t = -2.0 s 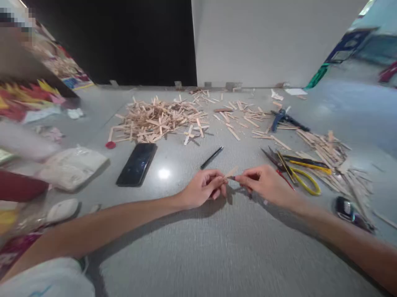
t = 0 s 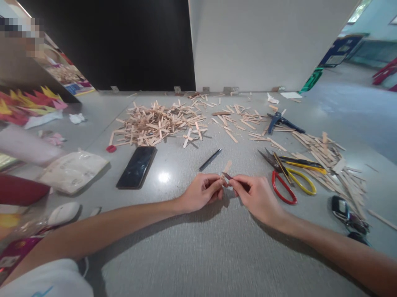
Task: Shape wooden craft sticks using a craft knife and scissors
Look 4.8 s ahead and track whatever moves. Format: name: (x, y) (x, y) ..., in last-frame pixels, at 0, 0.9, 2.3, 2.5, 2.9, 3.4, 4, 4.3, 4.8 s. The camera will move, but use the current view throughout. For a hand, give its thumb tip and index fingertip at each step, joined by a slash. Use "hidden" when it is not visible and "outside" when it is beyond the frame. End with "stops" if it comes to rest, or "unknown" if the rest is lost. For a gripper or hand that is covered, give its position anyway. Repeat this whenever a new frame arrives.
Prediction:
wooden craft stick: (225, 172) (226, 172) (227, 172) (228, 173) (227, 175) (228, 175) (232, 180) (232, 181) (230, 176)
dark red craft knife: (237, 183) (237, 187) (242, 182) (242, 183) (239, 182) (240, 182) (241, 186) (247, 187) (243, 185)
left hand: (231, 181)/(225, 194) (233, 179)/(222, 195) (227, 180)/(226, 190) (227, 183)/(225, 193) (227, 181)/(225, 193) (225, 183)/(224, 195) (227, 190)/(224, 201) (228, 190)/(223, 201) (229, 184)/(224, 198)
right hand: (230, 182)/(235, 197) (225, 184)/(235, 197) (235, 180)/(239, 195) (237, 182)/(238, 192) (242, 184)/(238, 189) (241, 183)/(239, 191) (244, 186)/(245, 198) (239, 186)/(243, 197) (235, 186)/(245, 197)

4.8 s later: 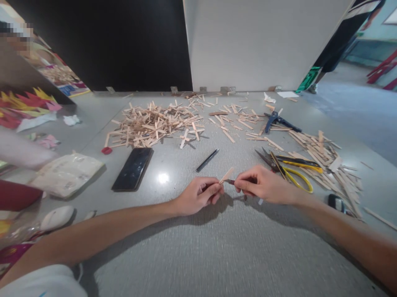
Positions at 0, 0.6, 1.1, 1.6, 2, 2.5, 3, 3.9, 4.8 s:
wooden craft stick: (226, 176) (223, 171) (224, 177) (227, 182) (224, 174) (217, 167) (224, 171) (230, 179) (233, 184)
dark red craft knife: (239, 185) (248, 168) (240, 179) (241, 195) (241, 195) (231, 185) (250, 156) stops
brass-colored craft knife: (278, 165) (278, 165) (278, 165) (278, 165) (282, 162) (268, 196) (269, 188) (261, 197) (247, 191)
left hand: (226, 184)/(220, 198) (225, 179)/(223, 190) (222, 176)/(211, 193) (227, 187)/(211, 197) (225, 180)/(217, 191) (222, 174)/(216, 185) (224, 177)/(219, 188) (226, 184)/(223, 197) (225, 189)/(222, 202)
right hand: (231, 186)/(241, 197) (240, 165)/(242, 180) (237, 181)/(232, 184) (269, 170)/(264, 171) (279, 169)/(275, 171) (248, 195)/(251, 198) (253, 191)/(241, 183) (258, 198)/(243, 191) (259, 204)/(240, 196)

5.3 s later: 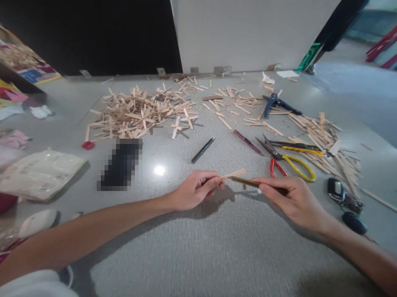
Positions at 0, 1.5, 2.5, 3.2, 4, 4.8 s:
wooden craft stick: (232, 175) (227, 168) (229, 180) (228, 183) (227, 177) (228, 176)
brass-colored craft knife: (256, 185) (244, 185) (243, 176) (238, 181) hidden hidden
left hand: (226, 180)/(221, 194) (227, 177)/(220, 190) (227, 183)/(216, 198) (228, 186)/(215, 199) (224, 179)/(219, 195) (223, 180)/(220, 195)
right hand: (255, 186)/(246, 190) (242, 185)/(240, 197) (223, 183)/(237, 193) (223, 189)/(242, 196) (230, 175)/(227, 173) (232, 176)/(240, 181)

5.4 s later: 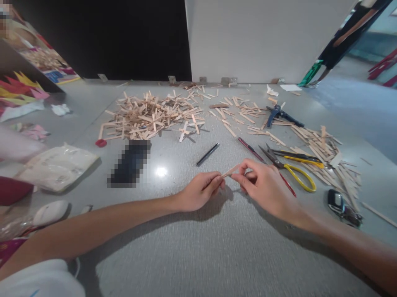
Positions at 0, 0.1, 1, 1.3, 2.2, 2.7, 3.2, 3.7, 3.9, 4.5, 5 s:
wooden craft stick: (230, 172) (227, 170) (225, 170) (226, 167) (225, 166) stops
brass-colored craft knife: (246, 175) (243, 175) (240, 181) (240, 179) (243, 181) (240, 183) (239, 183) (238, 182) (238, 188) (228, 179) (239, 199)
right hand: (230, 174)/(242, 181) (227, 173)/(236, 183) (229, 176)/(227, 188) (222, 176)/(226, 191) (231, 177)/(243, 199) (225, 179)/(236, 199) (226, 180)/(232, 198) (224, 179)/(232, 198) (224, 177)/(227, 196) (222, 178)/(227, 192) (221, 176)/(223, 193)

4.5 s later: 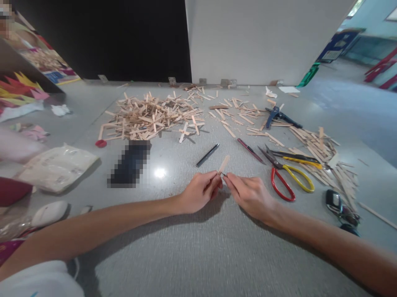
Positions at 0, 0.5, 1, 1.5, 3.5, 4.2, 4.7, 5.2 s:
wooden craft stick: (223, 166) (223, 166) (225, 168) (214, 160) (233, 179) (240, 178) (239, 175) (230, 172)
brass-colored craft knife: (228, 180) (239, 199) (236, 185) (238, 178) hidden (262, 195) (269, 200) (251, 197)
left hand: (223, 175)/(215, 192) (221, 179)/(215, 191) (224, 183)/(216, 193) (217, 166)/(216, 179) (214, 192)/(209, 211) (228, 189)/(218, 217) (229, 188)/(217, 214) (217, 190)/(218, 204)
right hand: (222, 179)/(227, 192) (221, 176)/(223, 194) (223, 178)/(232, 195) (236, 175)/(225, 164) unknown

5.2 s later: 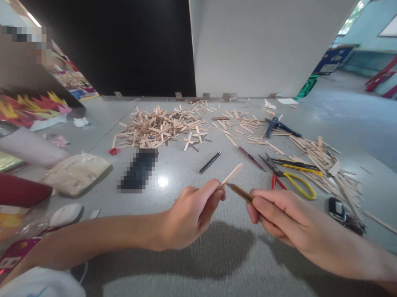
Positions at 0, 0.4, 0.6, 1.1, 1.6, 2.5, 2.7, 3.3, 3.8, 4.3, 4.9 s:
wooden craft stick: (230, 177) (224, 174) (222, 178) (223, 174) (222, 171) (222, 172) (222, 173) (222, 173) (222, 172) (224, 175) (224, 175)
brass-colored craft knife: (249, 199) (237, 197) (235, 201) (233, 196) (229, 185) stops
left hand: (218, 192)/(219, 205) (222, 186)/(217, 209) (223, 190)/(221, 214) (228, 186)/(222, 212) (228, 180)/(220, 196) (228, 182)/(219, 198) (229, 182)/(220, 199) (229, 183)/(220, 199) (228, 182)/(220, 198) (231, 185)/(220, 201) (232, 185)/(220, 200)
right hand: (246, 197)/(254, 228) (234, 198)/(240, 223) (231, 206)/(238, 223) (231, 197)/(236, 221) (221, 184)/(233, 201) (223, 183)/(233, 202) (223, 189)/(232, 202) (227, 195)/(227, 201) (222, 183)/(234, 201) (220, 185)/(235, 201) (228, 189)/(227, 198)

